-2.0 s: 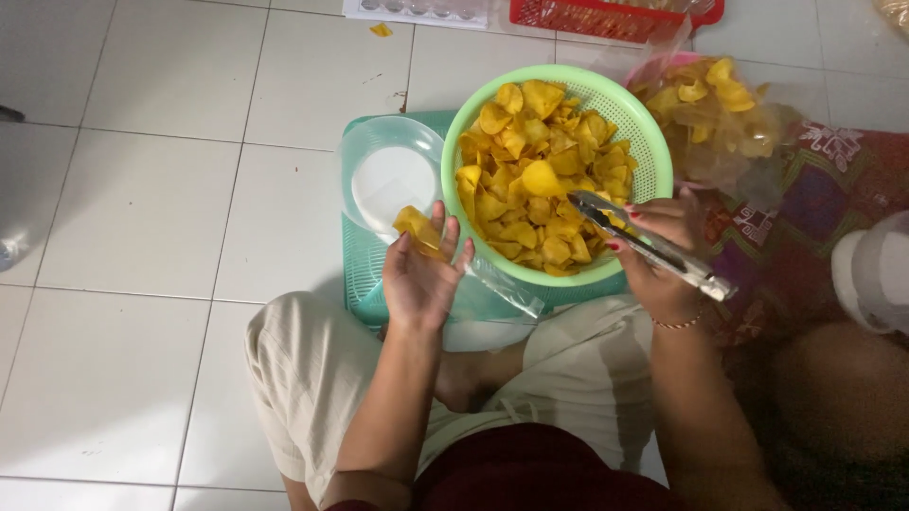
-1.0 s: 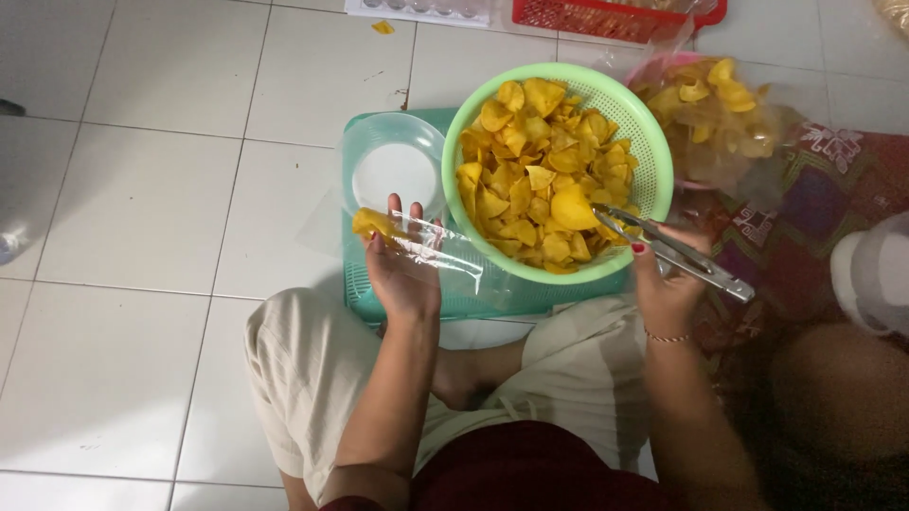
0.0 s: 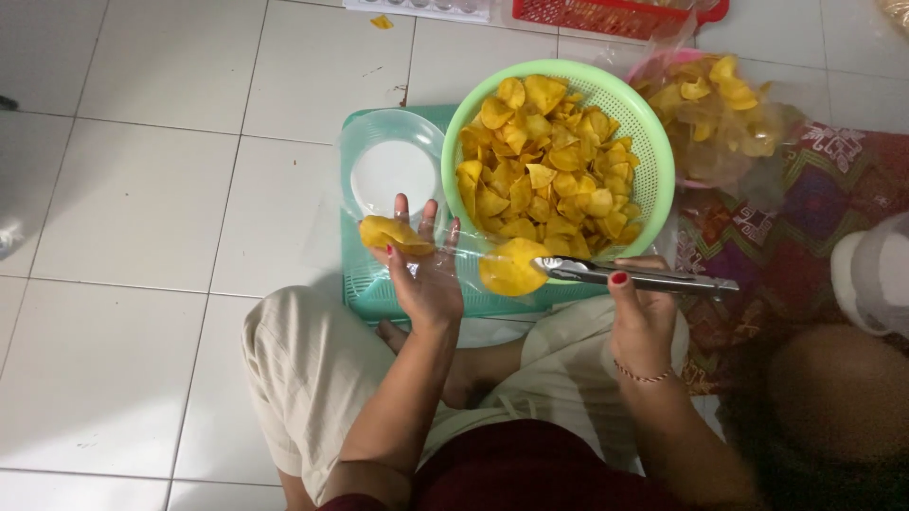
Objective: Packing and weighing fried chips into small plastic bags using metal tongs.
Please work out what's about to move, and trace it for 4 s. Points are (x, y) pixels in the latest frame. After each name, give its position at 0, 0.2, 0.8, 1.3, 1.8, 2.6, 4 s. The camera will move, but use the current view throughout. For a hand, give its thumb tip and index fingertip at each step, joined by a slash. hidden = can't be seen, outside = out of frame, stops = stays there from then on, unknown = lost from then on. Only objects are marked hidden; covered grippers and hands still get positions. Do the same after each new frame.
metal tongs: (635, 277) (620, 278) (578, 281) (562, 281) (549, 286) (604, 306) (622, 329)
small clear plastic bag of chips: (423, 246) (422, 246) (439, 253) (431, 251) (439, 252) (451, 247) (488, 256)
large round yellow chip: (514, 267) (511, 267) (482, 270) (471, 264) (453, 260) (450, 240) (476, 238)
left hand: (384, 244)/(366, 216) (383, 247)/(364, 218) (409, 252)/(389, 219) (443, 256)/(407, 225) (462, 258)/(481, 229) (445, 233)/(464, 214) (483, 239)/(483, 221)
right hand: (614, 271)/(620, 270) (612, 268)/(612, 270) (579, 273)/(566, 284) (562, 273)/(559, 279) (547, 275)/(534, 287) (565, 315)/(599, 277) (570, 320)/(590, 300)

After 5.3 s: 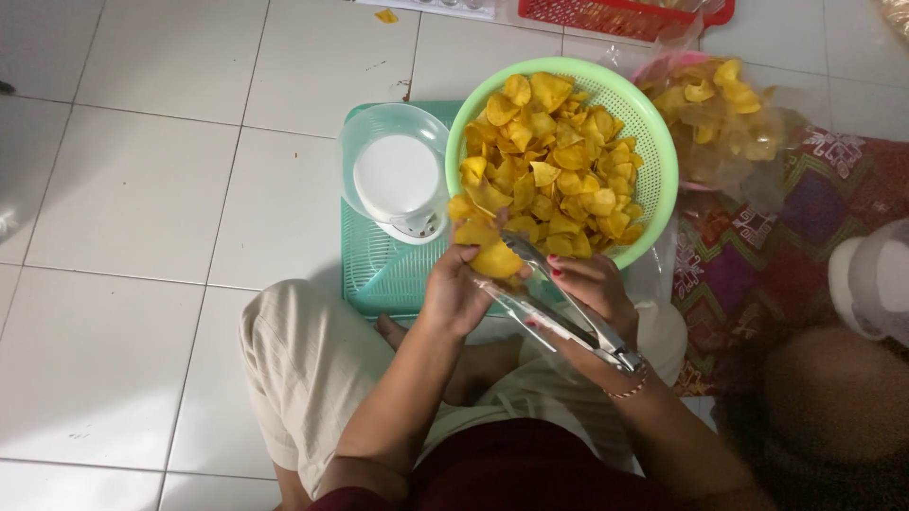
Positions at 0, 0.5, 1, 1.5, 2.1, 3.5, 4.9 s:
metal tongs: (565, 309) (600, 329) (636, 348) (706, 397) (631, 402) (690, 242) (684, 272)
small clear plastic bag of chips: (493, 257) (465, 243) (461, 243) (442, 250) (454, 254) (448, 252) (443, 249)
large round yellow chip: (494, 257) (449, 224) (439, 221) (422, 227) (434, 232) (433, 232) (419, 233)
left hand: (475, 241)/(480, 210) (429, 229)/(452, 199) (394, 213)/(447, 196) (385, 211)/(433, 193) (394, 209)/(444, 203) (410, 213)/(436, 206) (387, 213)/(418, 201)
right hand: (529, 310)/(550, 277) (541, 339)/(580, 289) (583, 341)/(612, 318) (637, 419)/(683, 369) (574, 402)/(587, 385) (651, 229)/(672, 221) (638, 263)/(666, 248)

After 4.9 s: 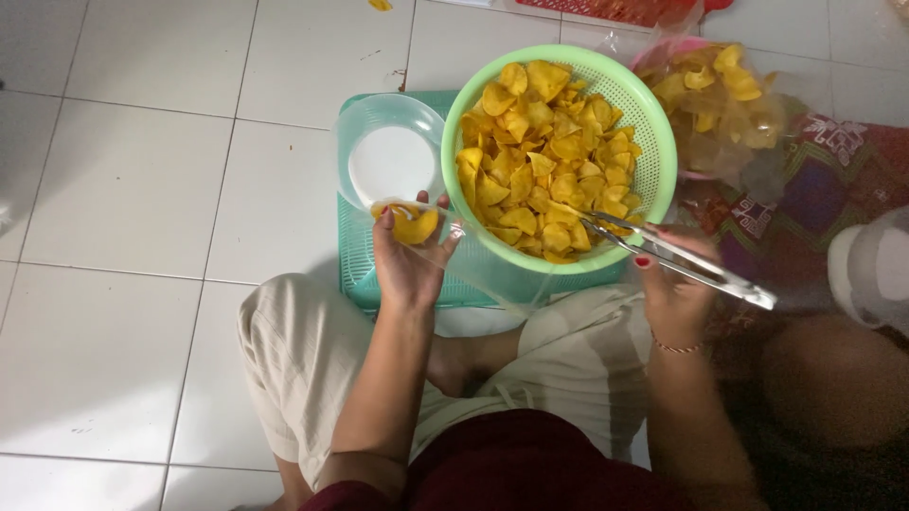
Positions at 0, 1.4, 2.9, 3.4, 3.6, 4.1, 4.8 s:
metal tongs: (680, 258) (717, 239) (696, 231) (694, 234) (678, 238) (654, 236) (659, 215)
left hand: (380, 206)/(411, 193) (390, 211)/(415, 189) (393, 207)/(423, 190) (398, 208)/(426, 192) stops
right hand: (634, 251)/(662, 235) (662, 239)/(700, 218) (647, 225)/(671, 222) (653, 226)/(665, 224) (631, 228)/(652, 218) (614, 237)/(637, 212) (624, 223)/(653, 194)

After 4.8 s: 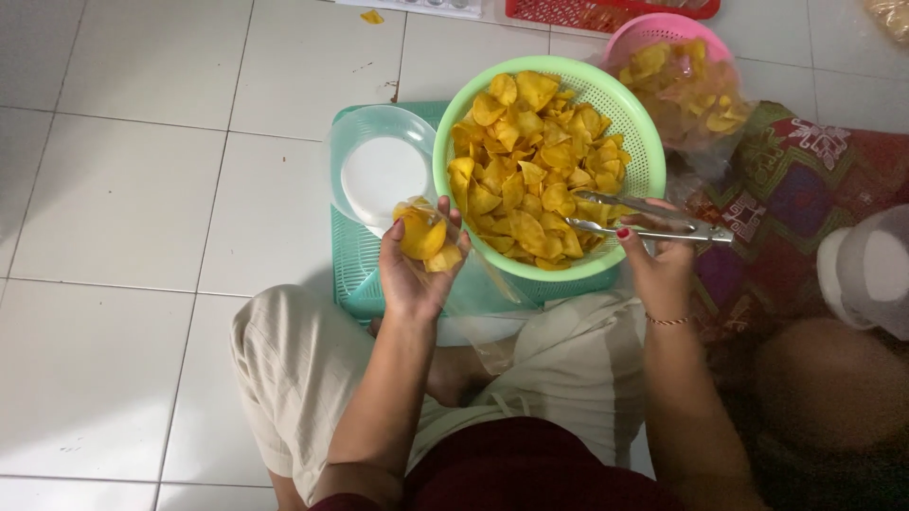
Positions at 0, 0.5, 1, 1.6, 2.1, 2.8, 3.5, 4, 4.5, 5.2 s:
metal tongs: (650, 221) (648, 209) (694, 234) (600, 343) (557, 325) (555, 325) (626, 331) (641, 334) (624, 330) (670, 336)
small clear plastic bag of chips: (443, 251) (439, 250) (439, 247) (460, 257) (462, 248) (461, 240) (435, 237) (453, 245) (459, 237) (441, 237)
left hand: (396, 219)/(424, 201) (395, 218)/(423, 199) (391, 221)/(410, 200) (416, 222)/(438, 202) (435, 226)/(450, 203) (456, 234)/(438, 194) (427, 225)/(413, 203) (401, 217)/(428, 197) (447, 231)/(450, 199) (413, 223)/(422, 199)
right hand: (616, 229)/(645, 200) (622, 217)/(639, 197) (663, 244)/(682, 223) (550, 345)/(568, 328) (532, 334)/(540, 324) (529, 336)/(535, 324) (576, 349)/(610, 314) (594, 339)/(620, 315) (576, 332)/(605, 312) (608, 345)/(650, 328)

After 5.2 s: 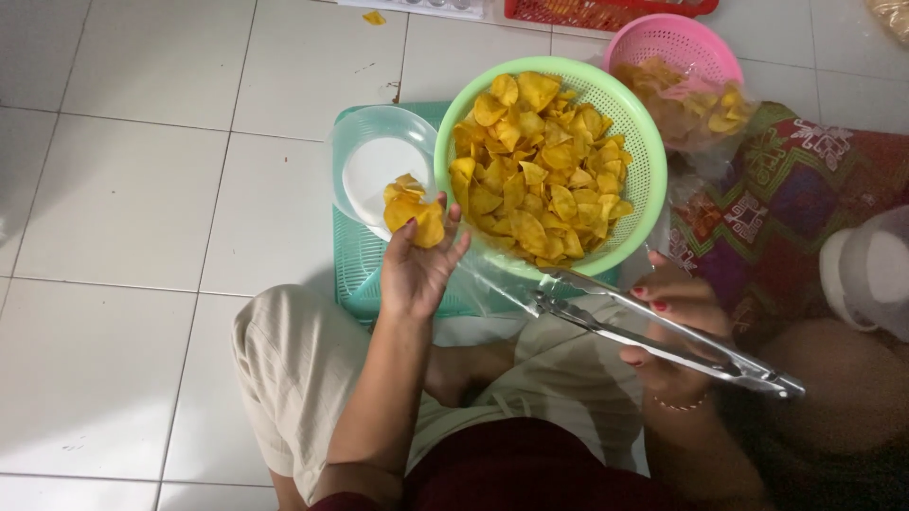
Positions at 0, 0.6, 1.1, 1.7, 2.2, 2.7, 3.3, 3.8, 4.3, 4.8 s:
metal tongs: (670, 336) (693, 347) (641, 380) (702, 245) (628, 242) (619, 242) (632, 247) (649, 246) (605, 241) (645, 246)
right hand: (608, 346)/(650, 329) (639, 364)/(674, 329) (587, 385)/(603, 366) (675, 258)/(700, 228) (584, 240)/(637, 211) (584, 243)/(620, 219) (602, 244)/(625, 226) (616, 240)/(635, 225) (561, 257)/(606, 211) (611, 238)/(629, 221)

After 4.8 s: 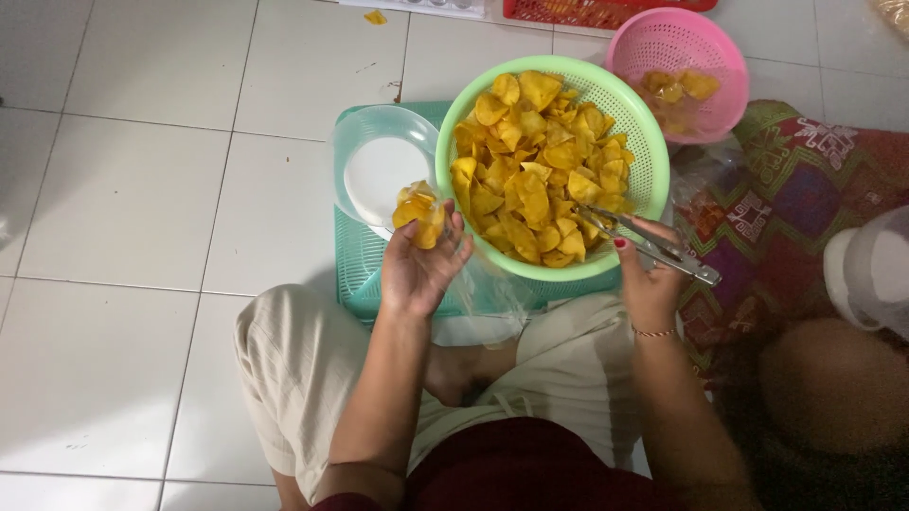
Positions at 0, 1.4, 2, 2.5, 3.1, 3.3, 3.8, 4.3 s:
metal tongs: (648, 244) (677, 336) (697, 347) (752, 352) (660, 334) (634, 335) (623, 321) (629, 293)
small clear plastic bag of chips: (439, 234) (444, 232) (435, 234) (429, 230) (467, 236) (471, 239) (456, 234) (447, 229)
elongated yellow chip: hidden (512, 301) (530, 286) (569, 291) (516, 288) (496, 262) (483, 249) (480, 244)
left hand: (414, 222)/(433, 204) (407, 222)/(426, 192) (393, 225)/(412, 188) (389, 223)/(402, 190) (427, 223)/(450, 199) (435, 225)/(461, 201) (432, 228)/(451, 195) (428, 227)/(431, 190)
right hand: (613, 236)/(631, 219) (638, 354)/(647, 324) (634, 358)/(651, 328) (711, 369)/(726, 333) (609, 349)/(615, 318) (585, 346)/(592, 314) (569, 342)/(597, 283) (593, 297)/(607, 275)

